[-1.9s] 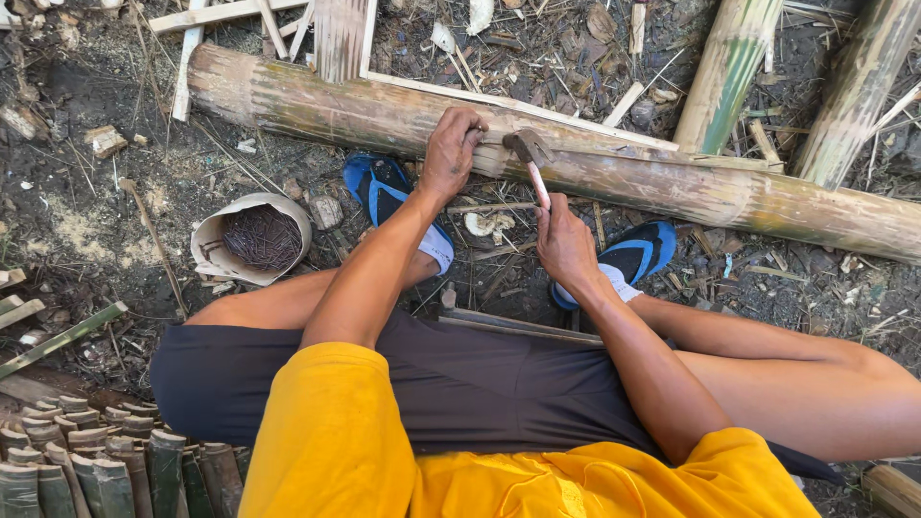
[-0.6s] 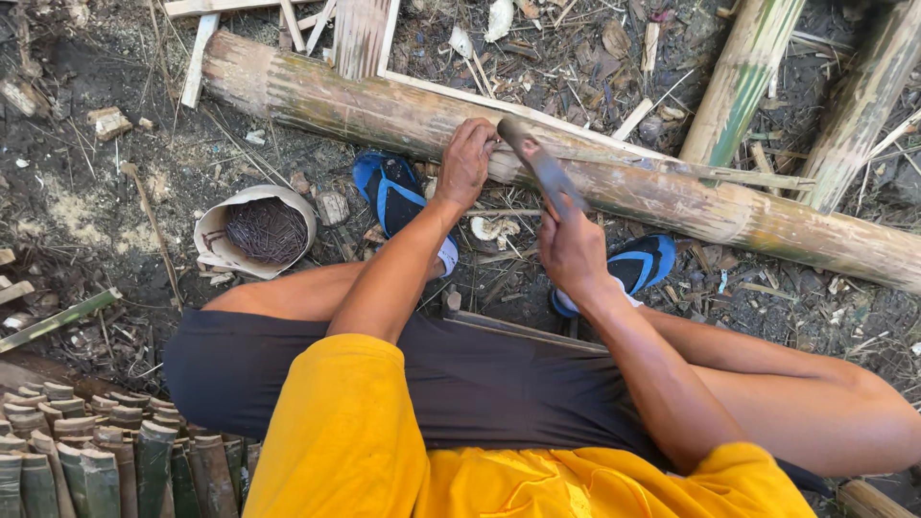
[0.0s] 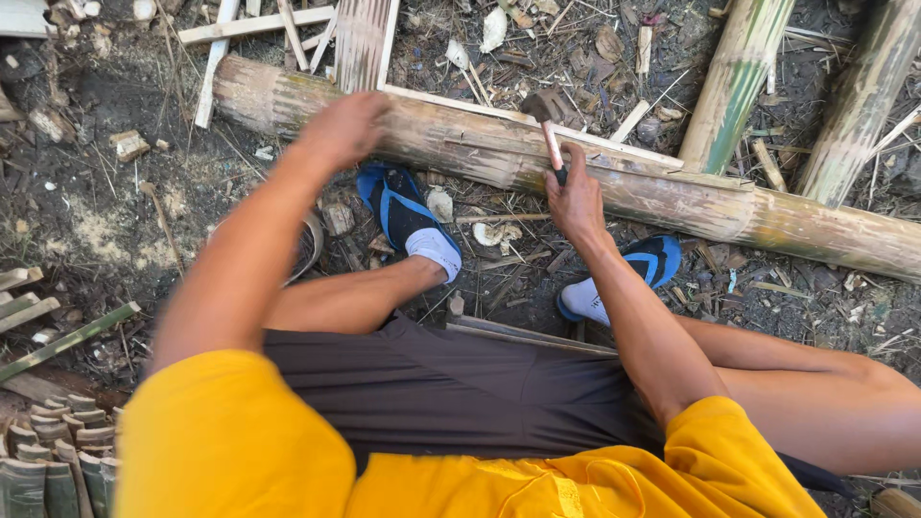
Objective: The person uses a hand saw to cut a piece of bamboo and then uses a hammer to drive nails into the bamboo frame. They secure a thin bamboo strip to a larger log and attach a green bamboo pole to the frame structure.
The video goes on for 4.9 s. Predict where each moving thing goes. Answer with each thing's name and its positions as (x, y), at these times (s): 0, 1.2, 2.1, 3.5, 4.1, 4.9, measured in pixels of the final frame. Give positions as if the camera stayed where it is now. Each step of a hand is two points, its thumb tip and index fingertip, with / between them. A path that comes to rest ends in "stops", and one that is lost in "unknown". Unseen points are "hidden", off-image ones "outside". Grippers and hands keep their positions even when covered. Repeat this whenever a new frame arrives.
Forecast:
claw hammer: (555, 154) (582, 195) (580, 188) (555, 173) (563, 170) (583, 155)
thin bamboo strip: (600, 163) (600, 163) (610, 142) (602, 135) stops
left hand: (382, 138)/(379, 119) (355, 130)/(355, 111) (501, 144)/(510, 128) (500, 141)/(496, 123) (498, 142)/(500, 121) (515, 125)/(520, 126)
right hand: (551, 175)/(567, 146) (572, 221)/(585, 201) (571, 214)/(584, 193) (560, 191)/(567, 174) (567, 193)/(577, 184) (580, 185)/(589, 160)

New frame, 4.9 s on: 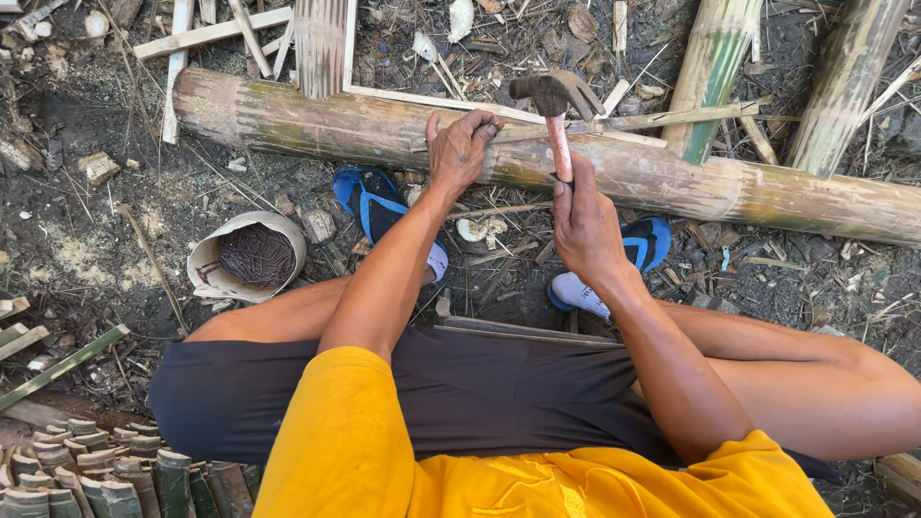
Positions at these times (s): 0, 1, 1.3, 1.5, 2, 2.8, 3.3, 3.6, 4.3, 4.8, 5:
claw hammer: (561, 155) (546, 157) (569, 159) (556, 159) (653, 168) (647, 171) (647, 181) (643, 175) (706, 135) outside outside
thin bamboo strip: (590, 125) (586, 133) (587, 136) (584, 134) (593, 137) (593, 137) (593, 137) (593, 137) outside outside outside
left hand: (493, 123)/(499, 124) (498, 129)/(502, 126) (497, 130)/(501, 127) (485, 135)/(498, 128) outside (419, 22)/outside (363, 29)/(369, 18) (252, 48)/(259, 34) (630, 12)/outside outside outside
right hand: (559, 187)/(568, 160) (553, 178)/(558, 164) (559, 187)/(571, 163) (553, 181)/(564, 164) (623, 174)/(627, 179) (621, 175)/(623, 178) (620, 181)/(624, 185) (617, 176)/(622, 179) (664, 131)/(678, 136) (772, 12)/outside outside

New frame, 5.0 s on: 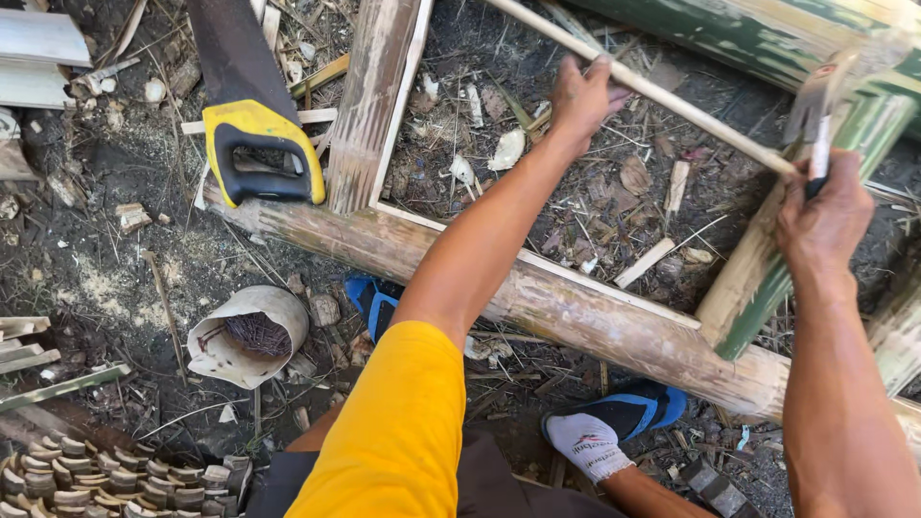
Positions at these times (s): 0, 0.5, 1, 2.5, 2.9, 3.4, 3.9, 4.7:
claw hammer: (819, 151) (837, 75) (783, 88) (775, 44) (773, 44) (769, 28) (762, 28) (627, 166)
thin bamboo strip: (619, 72) outside outside outside outside outside outside outside
left hand: (602, 58)/(595, 62) outside outside outside/(554, 0) (598, 15)/outside outside outside outside
right hand: (798, 182)/(811, 179) (802, 90)/(835, 69) (745, 94)/(764, 94) (727, 41)/(788, 26) (725, 38)/(782, 21) (716, 27)/(756, 21) (713, 30)/(744, 26) (618, 178)/(629, 167)

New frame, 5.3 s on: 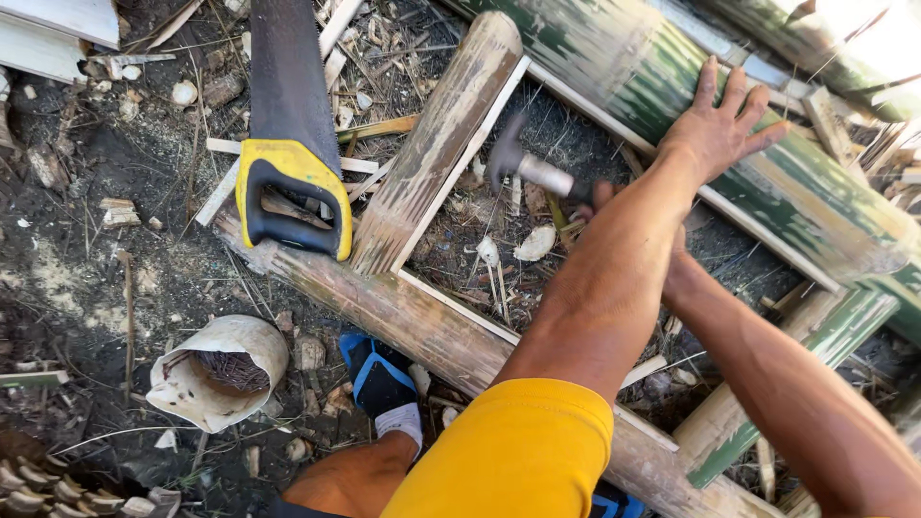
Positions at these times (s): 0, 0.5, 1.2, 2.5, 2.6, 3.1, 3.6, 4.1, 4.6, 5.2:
claw hammer: (551, 178) (524, 251) (548, 181) (530, 232) (570, 167) (546, 207) (556, 241) (742, 284) (670, 255) (679, 251)
left hand: (718, 138)/(789, 121) (717, 121)/(807, 114) (725, 126)/(808, 114) (447, 92)/(431, 66) (445, 95)/(431, 68) (438, 96)/(424, 70) (433, 88)/(413, 48) (718, 153)/(828, 103) (686, 181)/(812, 139) (678, 182)/(797, 139)
right hand: (621, 193)/(605, 206) (605, 190)/(590, 203) (604, 200)/(585, 215) (576, 241)/(610, 231) (591, 200)/(634, 196) (588, 201)/(619, 194) (581, 274)/(600, 251) (709, 303)/(705, 295) (679, 257)/(681, 256) (679, 252)/(672, 250)

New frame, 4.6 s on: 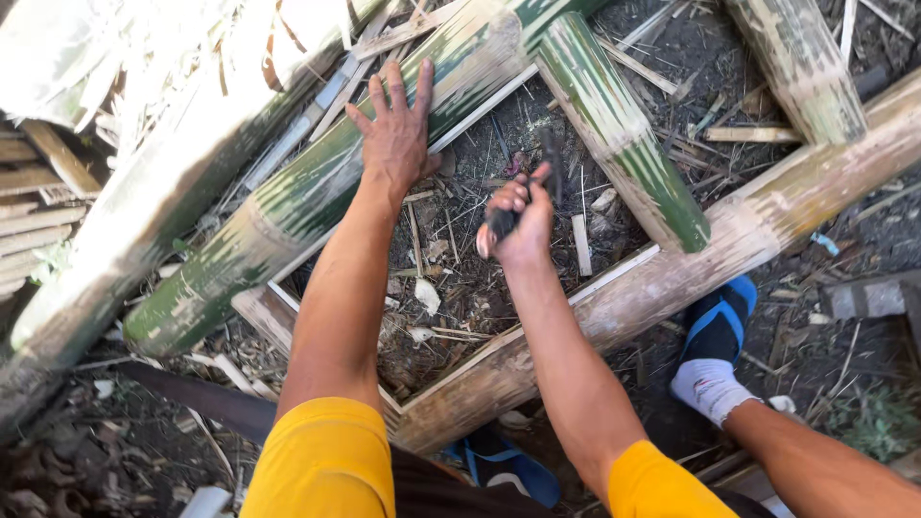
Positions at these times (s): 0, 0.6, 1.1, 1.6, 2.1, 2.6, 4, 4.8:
claw hammer: (521, 187) (518, 178) (529, 218) (503, 189) (520, 211) (540, 233) (476, 234) (474, 231)
left hand: (441, 164)/(421, 59) (439, 172)/(416, 74) (435, 180)/(416, 81) (429, 186)/(414, 90) (431, 179)/(415, 83) (425, 176)/(407, 79) (365, 240)/(338, 143) (371, 239)/(342, 144)
right hand: (532, 175)/(525, 178) (521, 177)/(511, 187) (516, 214)/(509, 215) (502, 202)/(496, 205) (513, 188)/(502, 193) (511, 210)/(497, 206) (474, 229)/(468, 236) (476, 224)/(460, 231)

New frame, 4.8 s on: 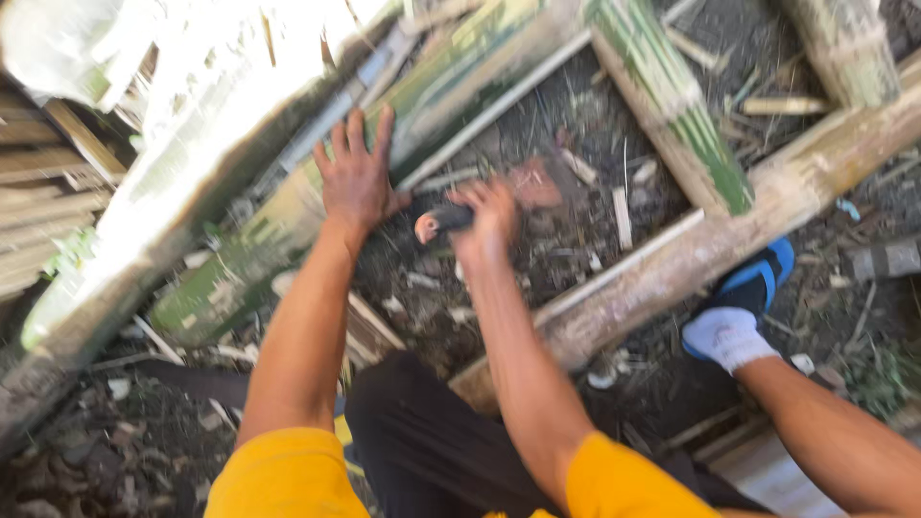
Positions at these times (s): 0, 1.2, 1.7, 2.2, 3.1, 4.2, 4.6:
claw hammer: (507, 194) (517, 169) (542, 160) (543, 146) (515, 115) (514, 103) (554, 174)
left hand: (407, 204)/(384, 107) (416, 200)/(389, 104) (405, 188)/(375, 96) (564, 333)/(536, 268) (586, 339)/(555, 269) (594, 337)/(561, 265) (591, 332)/(560, 263)
right hand: (508, 188)/(493, 195) (517, 164)/(509, 175) (540, 191)/(536, 186) (567, 156)/(590, 124) (546, 133)/(568, 103) (550, 123)/(574, 83) (550, 141)/(566, 94)

